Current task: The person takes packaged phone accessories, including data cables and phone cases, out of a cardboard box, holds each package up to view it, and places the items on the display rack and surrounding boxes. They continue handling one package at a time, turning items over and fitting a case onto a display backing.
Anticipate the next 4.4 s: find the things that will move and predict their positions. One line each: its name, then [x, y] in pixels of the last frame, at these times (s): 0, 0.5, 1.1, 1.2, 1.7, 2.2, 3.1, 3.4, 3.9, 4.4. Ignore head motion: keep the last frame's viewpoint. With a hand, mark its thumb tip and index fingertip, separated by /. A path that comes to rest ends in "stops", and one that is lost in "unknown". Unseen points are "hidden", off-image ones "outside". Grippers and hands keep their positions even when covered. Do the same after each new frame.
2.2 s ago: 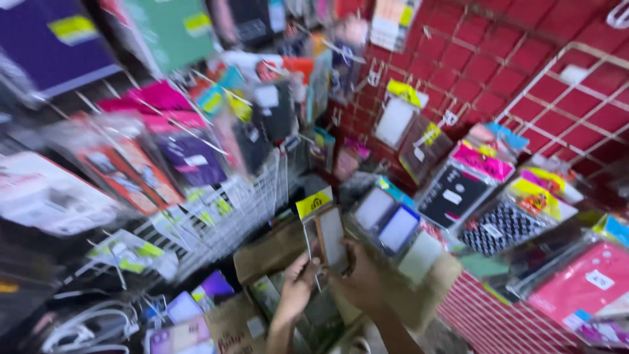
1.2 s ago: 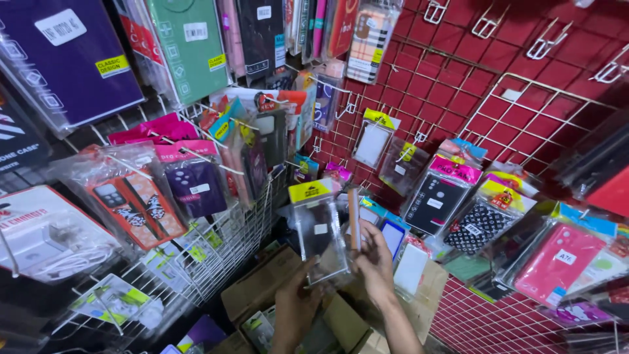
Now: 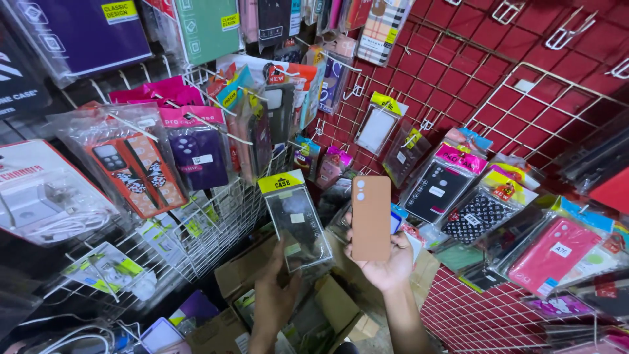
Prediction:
tan phone case: [371, 218] [336, 243] [328, 293] [332, 292] [327, 299] [326, 291] [333, 274] [327, 270] [317, 274] [327, 242]
clear sleeve with yellow CASE header: [296, 222] [288, 224] [279, 228] [283, 228] [301, 234] [290, 225] [294, 221] [298, 222] [299, 229] [324, 236]
left hand: [299, 274]/[281, 236] [294, 276]/[275, 239] [290, 267]/[270, 240] [294, 271]/[276, 242] [296, 272]/[281, 245] [288, 270]/[277, 247] [306, 279]/[286, 245] [315, 284]/[295, 245] [298, 284]/[295, 254] [318, 296]/[320, 263]
right hand: [396, 235]/[360, 210] [359, 260]/[336, 236] [351, 322]/[330, 289] [344, 320]/[330, 287] [345, 327]/[326, 297] [343, 318]/[327, 290] [339, 307]/[335, 278] [330, 305]/[333, 275] [330, 315]/[328, 284] [341, 285]/[344, 267]

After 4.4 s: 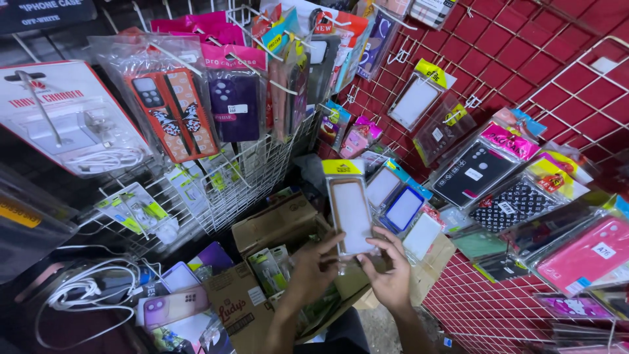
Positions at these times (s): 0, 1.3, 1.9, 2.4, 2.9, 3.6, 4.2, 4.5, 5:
tan phone case: [351, 214] [348, 237] [348, 238] [349, 238] [346, 239] [319, 283] [318, 279] [318, 248] [318, 248]
clear sleeve with yellow CASE header: [349, 208] [348, 234] [348, 233] [350, 232] [346, 233] [319, 279] [317, 275] [320, 246] [320, 246]
left hand: [336, 266]/[342, 234] [341, 259]/[338, 261] [342, 264]/[336, 269] [342, 265]/[337, 268] [336, 270]/[331, 267] [306, 296]/[302, 293] [306, 298]/[307, 290] [303, 276]/[291, 259] [316, 287]/[317, 283]
right hand: [361, 258]/[367, 240] [364, 267]/[371, 270] [362, 271]/[369, 273] [362, 272]/[370, 271] [362, 273]/[367, 260] [331, 306]/[333, 291] [331, 294]/[331, 289] [322, 281]/[326, 273] [382, 299]/[382, 290]

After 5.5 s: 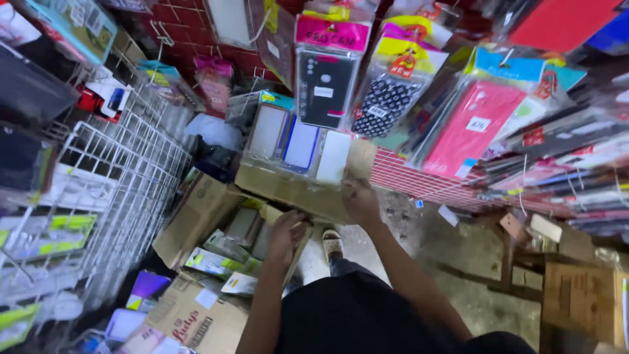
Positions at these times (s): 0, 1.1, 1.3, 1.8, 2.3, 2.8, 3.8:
white printed phone case: [333, 157] [346, 182] [332, 183] [279, 196] [258, 205] [256, 152] [251, 109]
clear plastic sleeve with red tag: [334, 154] [337, 174] [325, 172] [253, 194] [214, 202] [209, 185] [192, 138]
left hand: [293, 217]/[294, 212] [345, 214]/[339, 203] [340, 216]/[328, 203] [259, 262]/[239, 237] [236, 275]/[222, 244] [225, 239]/[198, 206] [219, 180]/[195, 152]
right hand: [345, 196]/[344, 183] [350, 203]/[353, 181] [331, 203]/[334, 188] [285, 220]/[283, 197] [272, 235]/[258, 207] [281, 182]/[255, 149] [285, 125]/[246, 107]

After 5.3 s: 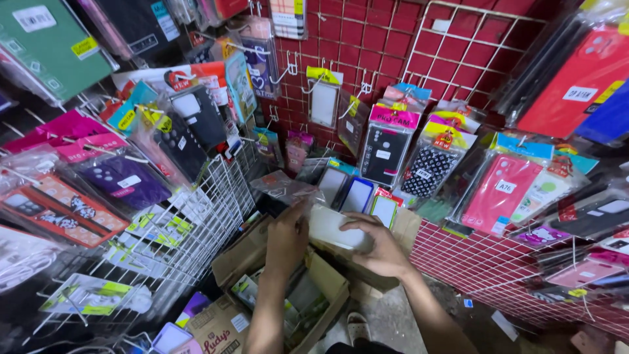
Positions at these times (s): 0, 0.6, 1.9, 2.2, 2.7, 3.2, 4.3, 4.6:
white printed phone case: [339, 229] [337, 244] [334, 262] [334, 258] [321, 268] [313, 269] [311, 276] [302, 281]
clear plastic sleeve with red tag: [288, 192] [291, 218] [309, 244] [327, 252] [314, 263] [311, 265] [311, 270] [300, 276]
left hand: [303, 217]/[306, 200] [308, 252]/[305, 223] [339, 283]/[332, 253] [357, 296]/[352, 260] [341, 300]/[336, 271] [322, 289]/[323, 289] [293, 307]/[294, 302] [292, 310]/[289, 312]
right hand: [355, 253]/[343, 230] [348, 272]/[340, 247] [361, 278]/[360, 259] [364, 271]/[360, 252] [363, 287]/[352, 268] [329, 283]/[334, 282] [299, 292]/[313, 265] [298, 300]/[303, 294]

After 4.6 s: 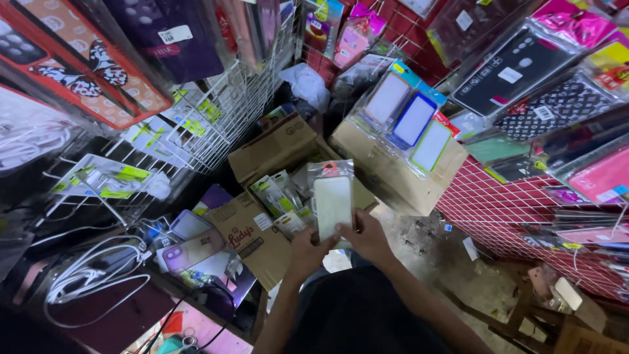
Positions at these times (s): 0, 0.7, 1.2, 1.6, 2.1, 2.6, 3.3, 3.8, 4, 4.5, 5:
white printed phone case: [333, 206] [321, 212] [319, 193] [314, 173] [308, 175] stops
clear plastic sleeve with red tag: [332, 201] [320, 208] [319, 189] [314, 172] [309, 174] stops
blue phone case: [413, 120] [413, 120] [413, 120] [413, 120] [413, 120] [413, 120] [431, 133] [418, 136] [417, 136] [440, 133] [408, 168]
clear sleeve with blue header: [415, 116] [415, 116] [415, 116] [415, 116] [415, 116] [415, 116] [431, 127] [421, 131] [419, 132] [439, 131] [390, 163]
left hand: [337, 238]/[330, 238] [322, 220]/[320, 231] [316, 204]/[317, 210] [302, 193]/[295, 189] [321, 202]/[317, 198] [306, 196]/[308, 194] [345, 203]/[349, 207] [347, 215]/[352, 216] [352, 226]/[354, 225] [379, 219]/[380, 215] [381, 181]/[385, 192]
right hand: [340, 228]/[344, 223] [332, 226]/[332, 225] [333, 205]/[335, 207] [321, 182]/[319, 181] [344, 198]/[337, 196] [406, 147]/[419, 131] [439, 156]/[440, 151] [410, 165]/[418, 152] [416, 165]/[414, 163] [448, 160]/[453, 155] [419, 222]/[422, 216]

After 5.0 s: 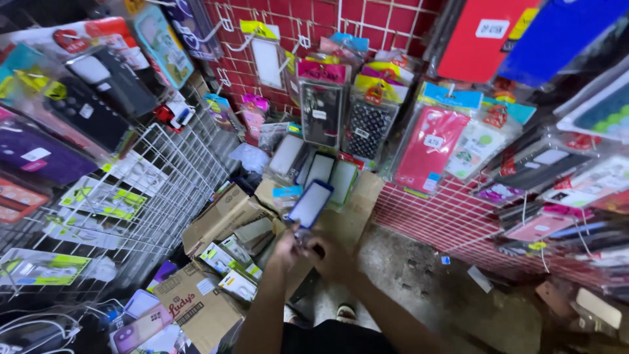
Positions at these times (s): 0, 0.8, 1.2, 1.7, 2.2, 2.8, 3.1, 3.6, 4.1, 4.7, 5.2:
blue phone case: [310, 205] [288, 231] [257, 234] [224, 216] [201, 210] [202, 176] [215, 166] [229, 163] [237, 169] [239, 180] [243, 183]
clear sleeve with blue header: [291, 205] [281, 226] [249, 230] [219, 209] [193, 199] [188, 159] [176, 167] [181, 173] [178, 181] [169, 196] [174, 197]
left hand: [299, 221]/[307, 230] [290, 266]/[292, 246] [271, 267]/[268, 243] [217, 254]/[213, 234] [203, 252]/[189, 221] [177, 239]/[173, 226] [196, 238]/[191, 209] [209, 237]/[198, 195] [205, 238]/[190, 203] [202, 245]/[182, 214] [210, 252]/[189, 217]
right hand: [306, 252]/[309, 246] [299, 245]/[300, 228] [273, 242]/[272, 228] [239, 225]/[238, 211] [185, 242]/[199, 213] [184, 206]/[199, 178] [198, 196]/[213, 169] [216, 193]/[229, 165] [233, 193]/[237, 169] [239, 202]/[240, 179] [243, 205]/[243, 181]

